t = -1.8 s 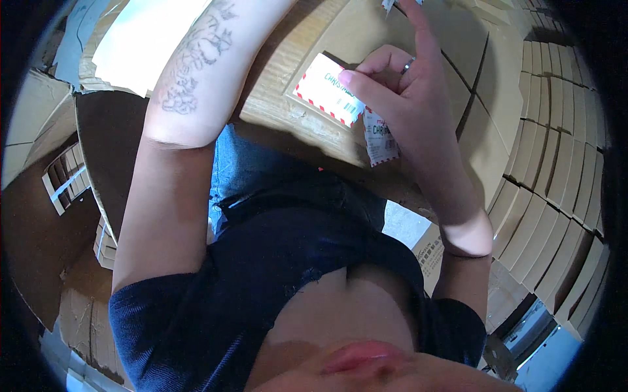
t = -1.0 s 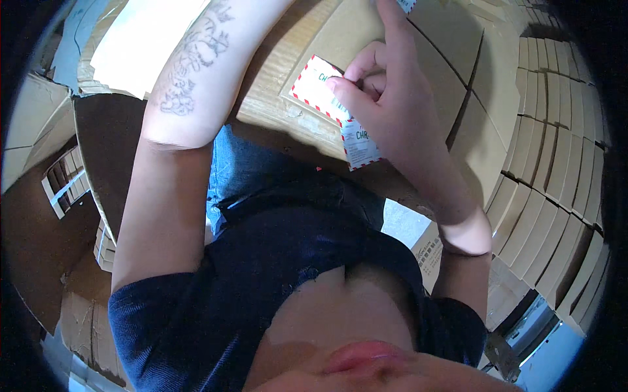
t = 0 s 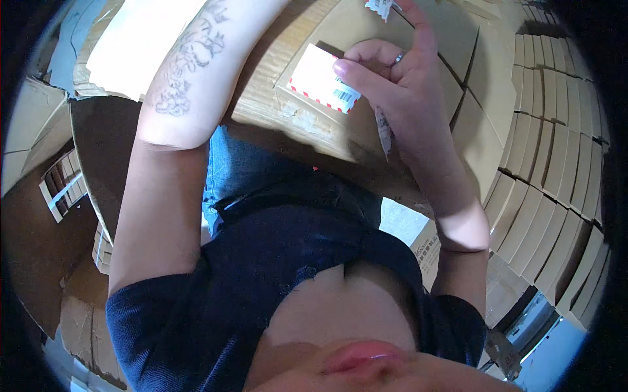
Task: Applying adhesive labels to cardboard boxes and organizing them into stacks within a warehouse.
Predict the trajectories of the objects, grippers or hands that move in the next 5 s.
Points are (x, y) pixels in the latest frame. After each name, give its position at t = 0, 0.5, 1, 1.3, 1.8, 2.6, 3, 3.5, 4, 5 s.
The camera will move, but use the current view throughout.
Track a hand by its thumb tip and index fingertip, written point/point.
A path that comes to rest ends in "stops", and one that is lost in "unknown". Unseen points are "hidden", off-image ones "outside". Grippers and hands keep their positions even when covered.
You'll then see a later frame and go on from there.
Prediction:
Christmas label with striped border: (325, 78) (321, 81) (319, 81) (320, 82) (320, 81) (319, 81) (317, 83) (319, 84) (325, 82) (337, 84)
Christmas label with striped border: (383, 130) (376, 133) (376, 130) (378, 133) (368, 132) (365, 131) (362, 136) (373, 130) (381, 122) (404, 69)
right hand: (344, 65)/(381, 7) (338, 57)/outside (339, 65)/outside (340, 54)/outside (337, 60)/(381, 6) (339, 61)/(376, 5) (329, 53)/outside (346, 73)/outside (334, 41)/outside (390, 17)/outside

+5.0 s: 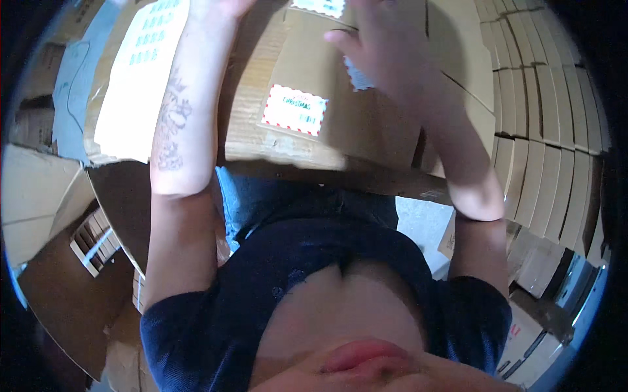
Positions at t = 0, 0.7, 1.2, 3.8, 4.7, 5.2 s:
Christmas label with striped border: (357, 73) (480, 83) (467, 79) (435, 155) (444, 157) (444, 157)
bunch of label backing papers: hidden outside outside hidden (167, 282) (308, 169)
right hand: (324, 31)/outside (440, 52)/(446, 57) (431, 48)/(435, 50) (439, 145)/(438, 116) (457, 141)/(464, 117) (414, 155)/(428, 124)

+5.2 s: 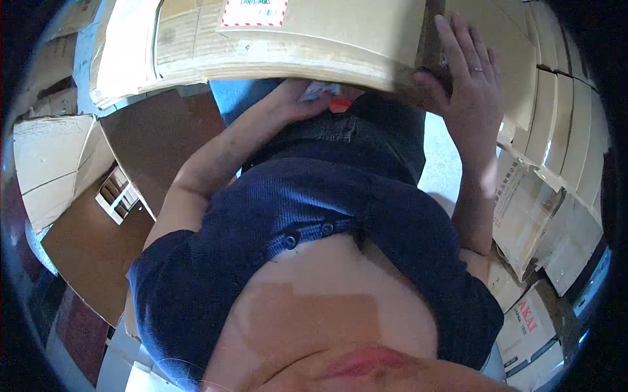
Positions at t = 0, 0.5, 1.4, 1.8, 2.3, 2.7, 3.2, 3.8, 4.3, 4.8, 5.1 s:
yellow and white sheet of small labels: (128, 39) (128, 39) (128, 39) (128, 39) (128, 39) (128, 39) (128, 39) (128, 39) (137, 25) (125, 21) (123, 19)
left hand: (331, 75)/(336, 69) (335, 140)/(346, 127) (231, 169)/(250, 158) (178, 305)/(212, 309) (132, 372)/(150, 376) (230, 386)/(241, 377) (292, 176)/(301, 165) outside (131, 26)/(106, 32) (134, 17)/(93, 19) (107, 14)/(122, 9)
right hand: (427, 63)/(436, 20) (440, 76)/(435, 33) (312, 294)/(275, 269) (300, 332)/(291, 316) (339, 319)/(327, 299) (369, 284)/(355, 269) (401, 154)/(410, 137) (476, 74)/(504, 59) (475, 29)/(486, 4) (136, 5)/(120, 2) (132, 6)/(102, 16)

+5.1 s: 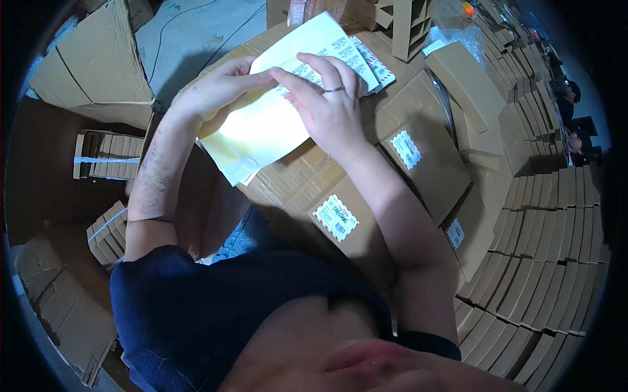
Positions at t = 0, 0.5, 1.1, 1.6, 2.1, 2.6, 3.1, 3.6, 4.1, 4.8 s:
yellow and white sheet of small labels: (280, 106) (266, 115) (251, 127) (250, 128) (260, 120) (262, 118) (261, 117) (252, 112) (250, 117) (250, 110)
small white text label: hidden hidden hidden hidden hidden hidden hidden (275, 91) (262, 105) (251, 117)
left hand: (275, 72)/(278, 76) (268, 89)/(273, 91) (262, 75)/(270, 86) (255, 80)/(267, 89) (254, 74)/(267, 82) (262, 73)/(277, 80) (249, 71)/(266, 80) (246, 75)/(267, 82) (248, 78)/(264, 86) (247, 78)/(267, 88)
right hand: (291, 97)/(277, 76) (292, 110)/(290, 110) (288, 111)/(278, 102) (284, 112)/(291, 100) (285, 113)/(283, 103) (287, 107)/(287, 95) (289, 111)/(283, 103) (280, 117)/(270, 106) (279, 118)/(256, 117) (287, 114)/(251, 136)

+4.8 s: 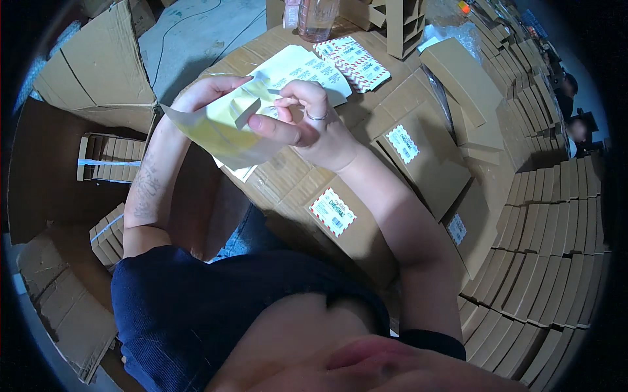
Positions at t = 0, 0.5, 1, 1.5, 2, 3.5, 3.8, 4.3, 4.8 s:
yellow and white sheet of small labels: (247, 108) (245, 104) (240, 104) (249, 97) (251, 94) (292, 92) stops
small white text label: (247, 114) (261, 115) (249, 138) (261, 128) hidden (460, 131) (466, 136) stops
left hand: (245, 78)/(264, 88) (233, 79)/(252, 83) (223, 77)/(247, 76) (214, 82)/(247, 79) (228, 69)/(245, 77) (380, 110)/(377, 103) (381, 108)/(379, 102) (384, 113)/(382, 107) (403, 115)/(400, 117)
right hand: (284, 112)/(247, 130) (278, 114)/(253, 128) (262, 135)/(247, 154) (273, 112)/(250, 144) (297, 94)/(282, 96) (431, 158)/(459, 119) (436, 165)/(492, 151) (438, 175)/(469, 136) (436, 163)/(483, 131)

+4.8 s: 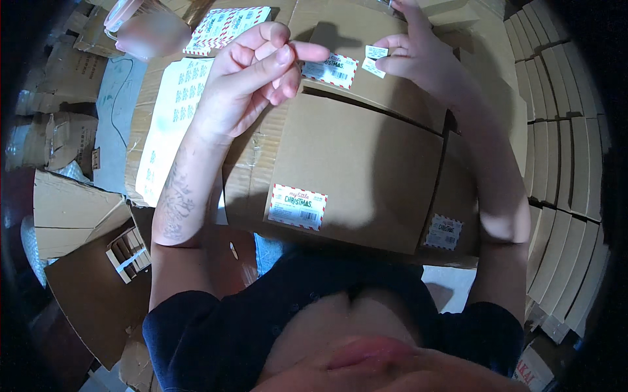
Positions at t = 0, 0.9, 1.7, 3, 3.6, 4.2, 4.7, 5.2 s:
small white text label: (376, 52) (371, 54) (371, 52) (379, 28) (369, 45) (337, 206) (336, 204) (334, 202)
small white text label: (391, 5) (377, 8) (373, 9) hidden hidden (337, 114) (332, 112) (327, 113)
left hand: (278, 47)/(276, 53) (316, 72)/(309, 32) (313, 70)/(308, 32) (308, 73)/(304, 33) (303, 70)/(297, 32) (305, 56)/(296, 21) stops
right hand: (385, 64)/outside (380, 70)/outside (384, 73)/outside (369, 69)/outside (376, 42)/outside (344, 199)/(341, 132) (339, 194)/(345, 122) (341, 191)/(339, 125)

